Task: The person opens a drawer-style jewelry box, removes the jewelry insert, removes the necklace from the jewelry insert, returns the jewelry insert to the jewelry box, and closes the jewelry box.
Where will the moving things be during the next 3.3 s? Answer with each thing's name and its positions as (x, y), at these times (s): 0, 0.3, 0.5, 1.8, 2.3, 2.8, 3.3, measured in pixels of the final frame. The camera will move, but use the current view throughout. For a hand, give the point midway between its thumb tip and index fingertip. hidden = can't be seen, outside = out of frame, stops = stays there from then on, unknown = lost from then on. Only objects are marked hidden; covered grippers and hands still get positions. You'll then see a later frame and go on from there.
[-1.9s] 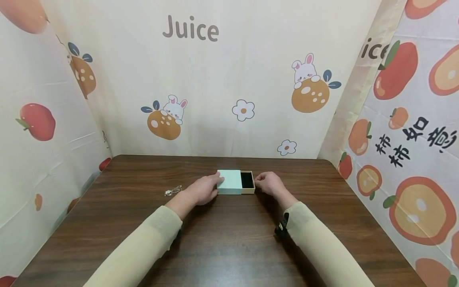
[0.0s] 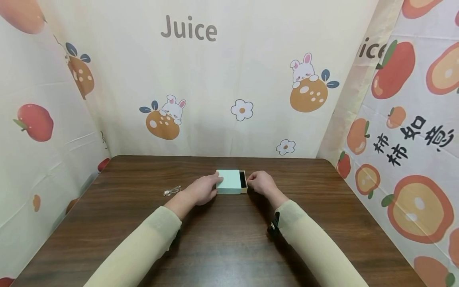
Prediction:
left hand: (220, 185) (220, 185) (220, 185) (219, 185) (220, 185) (221, 186) (238, 195)

